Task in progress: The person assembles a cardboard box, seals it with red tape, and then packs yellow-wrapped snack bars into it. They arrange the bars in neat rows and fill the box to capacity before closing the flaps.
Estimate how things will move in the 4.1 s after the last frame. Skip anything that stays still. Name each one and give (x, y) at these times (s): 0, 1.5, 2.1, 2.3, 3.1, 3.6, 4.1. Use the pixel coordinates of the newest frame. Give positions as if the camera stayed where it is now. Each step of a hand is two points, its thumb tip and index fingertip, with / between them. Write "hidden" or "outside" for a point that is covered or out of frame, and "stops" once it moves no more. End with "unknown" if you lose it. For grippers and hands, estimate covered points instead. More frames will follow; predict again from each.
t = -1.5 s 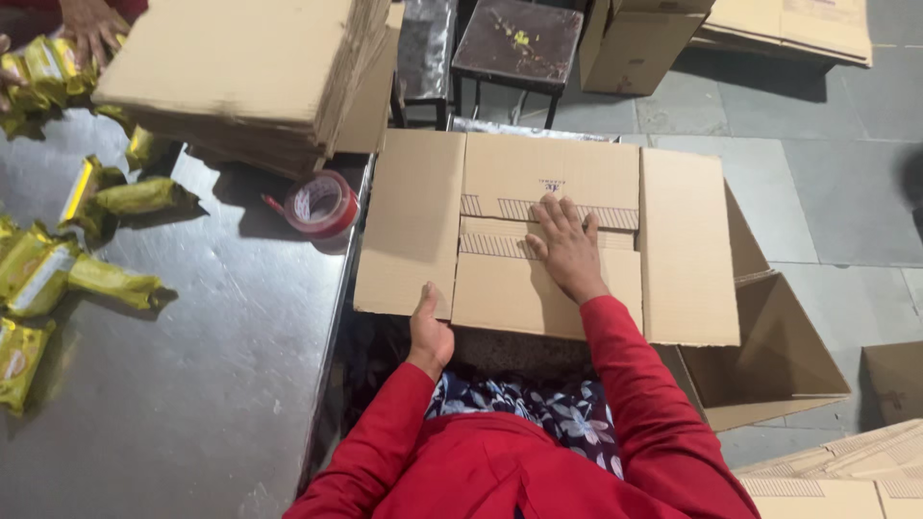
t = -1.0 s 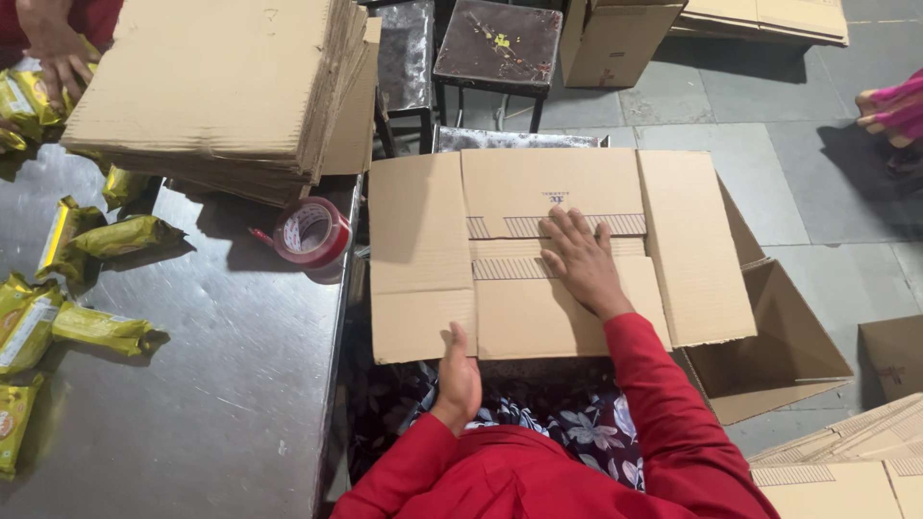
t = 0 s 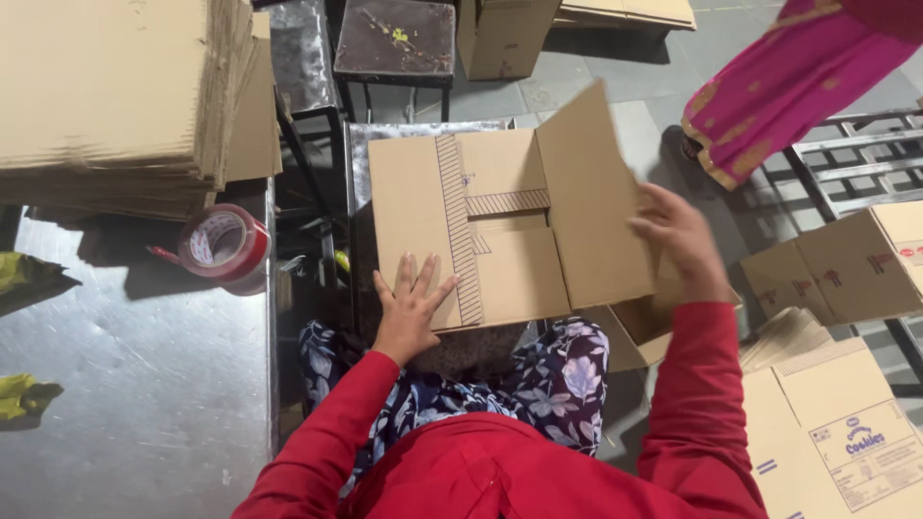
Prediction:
cardboard box with striped seam: (483, 231) (481, 219) (464, 220) stops
red tape roll: (222, 242) (356, 250) (467, 234) (474, 242) (466, 233) (476, 240) (465, 182)
left hand: (433, 340)/(456, 280) (490, 312)/(486, 276) (463, 295)/(463, 288) (459, 211)/(451, 191) (445, 159)/(458, 149) (479, 218)/(469, 221) (458, 116)/(450, 118)
right hand: (628, 220)/(643, 186) (360, 267)/(361, 248) (472, 246)/(475, 227) (472, 256)/(479, 231) (469, 256)/(477, 229) (468, 252)/(476, 244) (458, 208)/(469, 193)

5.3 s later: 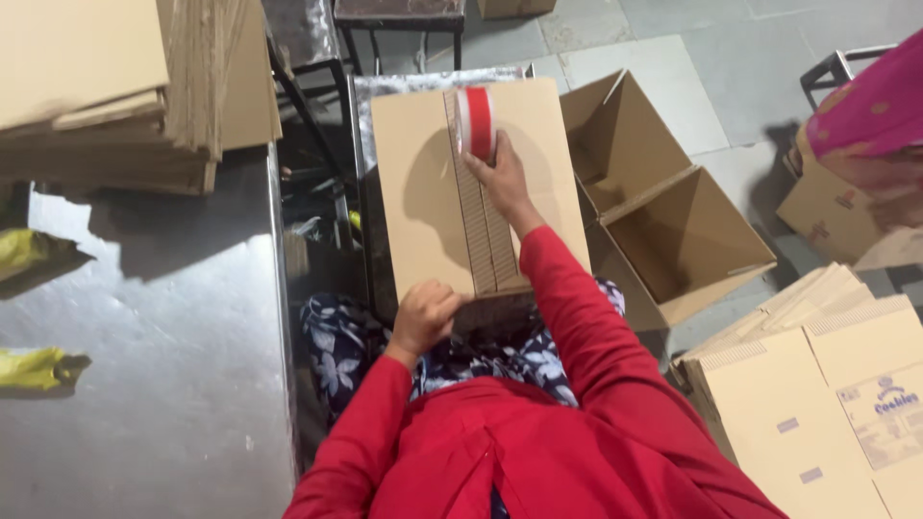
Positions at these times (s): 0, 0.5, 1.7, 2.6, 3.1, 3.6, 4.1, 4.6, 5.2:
red tape roll: (476, 123) (504, 323) (492, 311) (486, 315) (476, 330) (469, 332) (497, 317) (474, 310) (324, 229)
left hand: (454, 311)/(465, 300) (456, 297)/(461, 294) (492, 305)/(460, 303) (470, 279)/(471, 274) (467, 300)/(471, 290) (475, 316)/(472, 311) (502, 322)/(501, 316) (459, 275)/(457, 269) (270, 230)/(294, 212)
right hand: (465, 156)/(478, 142) (512, 307)/(505, 312) (520, 316)/(524, 310) (492, 293)/(495, 294) (494, 313)/(491, 311) (510, 302)/(506, 298) (517, 313)/(515, 282) (464, 341)/(491, 288) (457, 332)/(462, 290)

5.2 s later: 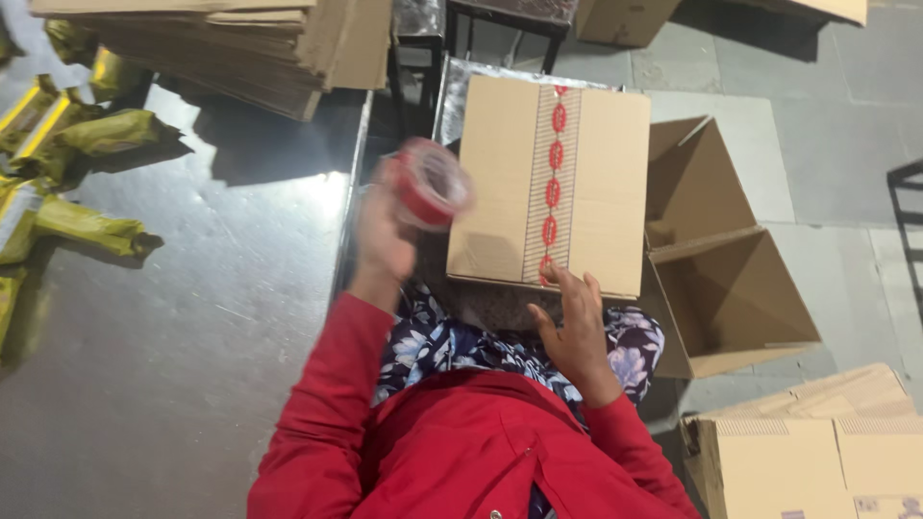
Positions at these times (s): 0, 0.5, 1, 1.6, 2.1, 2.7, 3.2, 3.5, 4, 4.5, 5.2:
cardboard box with striped seam: (552, 187) (552, 187) (552, 187) (560, 177) (575, 106) (595, 29) stops
red tape roll: (430, 183) (275, 148) stops
open cardboard box: (728, 300) (728, 300) (728, 300) (728, 300) (728, 300) (728, 300) (728, 300) (728, 300) (759, 261) (734, 282) (765, 327)
left hand: (387, 171)/(406, 162) (260, 181)/(234, 166) (257, 189)/(203, 159) (492, 289)/(510, 249) (482, 199)/(518, 176) (510, 110)/(538, 89) (530, 144)/(543, 100) (521, 254)/(528, 232) (475, 342)/(475, 315) (416, 324)/(418, 297) (488, 310)/(494, 286)
right hand: (533, 308)/(551, 266) (536, 308)/(547, 267) (551, 299)/(565, 263) (568, 295)/(563, 257) (579, 220)/(572, 191) (587, 139)/(587, 111) (584, 153)/(591, 104) (576, 191)/(581, 163) (677, 306)/(710, 295) (631, 329)/(644, 319) (760, 353)/(784, 348)

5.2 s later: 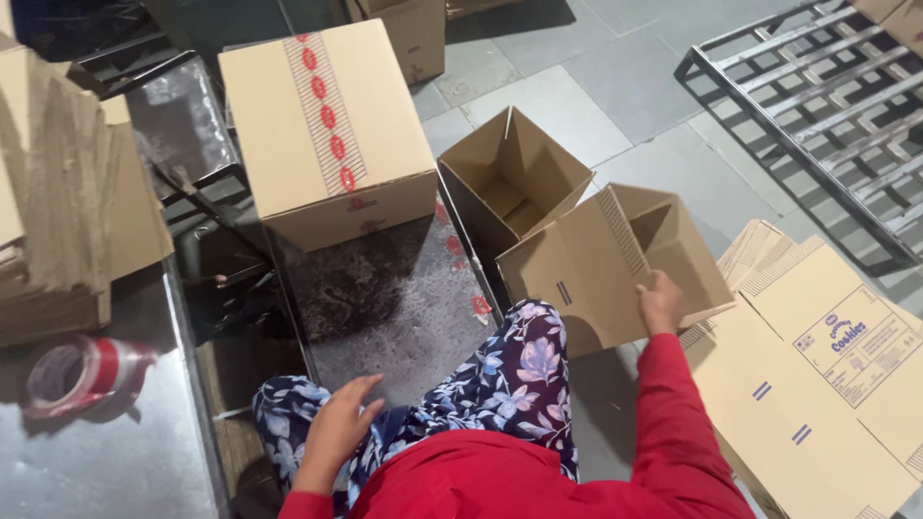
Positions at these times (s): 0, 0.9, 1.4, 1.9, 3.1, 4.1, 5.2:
open cardboard box: (613, 271) (459, 344) (273, 461) (324, 338) (361, 305) (402, 293) (351, 273)
left hand: (380, 403)/(376, 376) (259, 392)/(250, 333) (223, 410)/(210, 368) (256, 315)/(240, 282) (186, 332)/(195, 313) (284, 313)/(267, 285) (299, 339)/(271, 306)
right hand: (637, 284)/(651, 269) (561, 485)/(531, 463) outside/(457, 508) (474, 329)/(470, 284) (518, 279)/(506, 256) (514, 274)/(519, 252) (458, 263)/(460, 233)

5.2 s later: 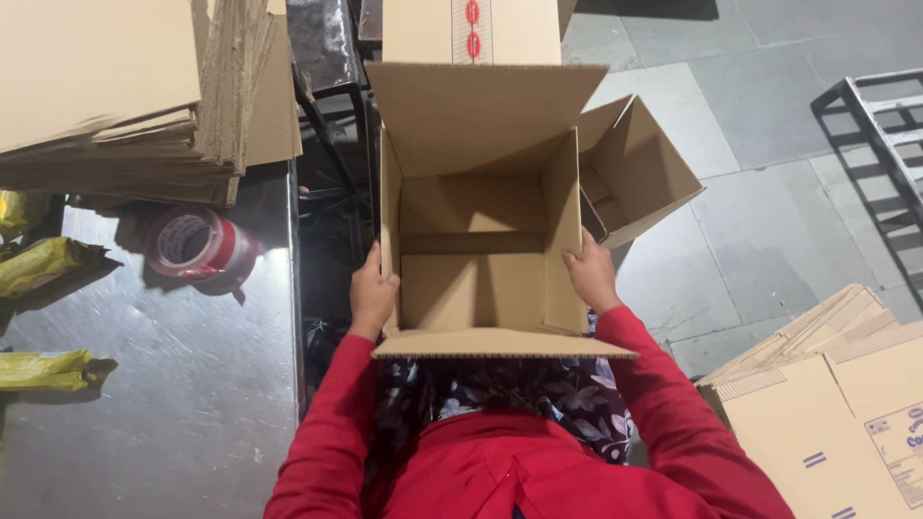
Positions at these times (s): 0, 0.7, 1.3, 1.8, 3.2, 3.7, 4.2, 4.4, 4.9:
open cardboard box: (483, 231) (484, 225) (486, 254) (482, 238) (481, 247) (497, 244) (523, 243) (521, 243) (491, 238)
bunch of yellow snack packs: hidden hidden hidden hidden hidden outside outside outside (16, 432)
left hand: (393, 276)/(377, 237) (391, 280)/(370, 242) (391, 281)/(368, 238) (440, 374)/(441, 345) (389, 302)/(366, 265) (20, 292)/outside outside outside (47, 399)/(18, 393)
right hand: (564, 253)/(574, 224) (540, 315)/(521, 261) (508, 408)/(490, 321) (510, 377)/(503, 335) (559, 286)/(573, 248) (565, 290)/(582, 251) (583, 285)/(604, 251) (580, 283)/(601, 250) (469, 271)/(474, 238)

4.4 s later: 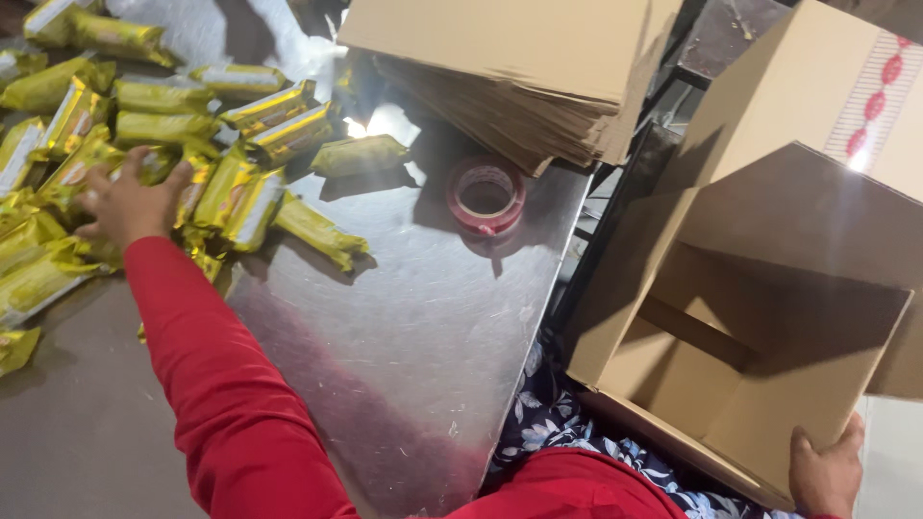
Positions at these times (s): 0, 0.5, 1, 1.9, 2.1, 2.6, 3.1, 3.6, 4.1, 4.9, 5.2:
bunch of yellow snack packs: (209, 199) (321, 291) (341, 372) (321, 432) (320, 435) (320, 447) (323, 442) (320, 440) (549, 390) (655, 378) (652, 380)
left hand: (194, 171)/(148, 152) (312, 246)/(293, 225) (314, 331)/(303, 288) (246, 438)/(208, 409) (283, 454)/(239, 413) (303, 430)/(278, 390) (362, 485)/(304, 380) (355, 467)/(301, 380) (497, 416)/(503, 343) (600, 368)/(626, 331) (596, 356)/(623, 336)
right hand: (800, 431)/(853, 417) (739, 375)/(778, 350) (450, 315)/(461, 270) (384, 397)/(362, 344) (396, 412)/(366, 357) (394, 372)/(374, 325) (423, 437)/(337, 344) (399, 423)/(336, 338) (572, 384)/(583, 322) (661, 395)/(673, 343) (652, 414)/(661, 358)

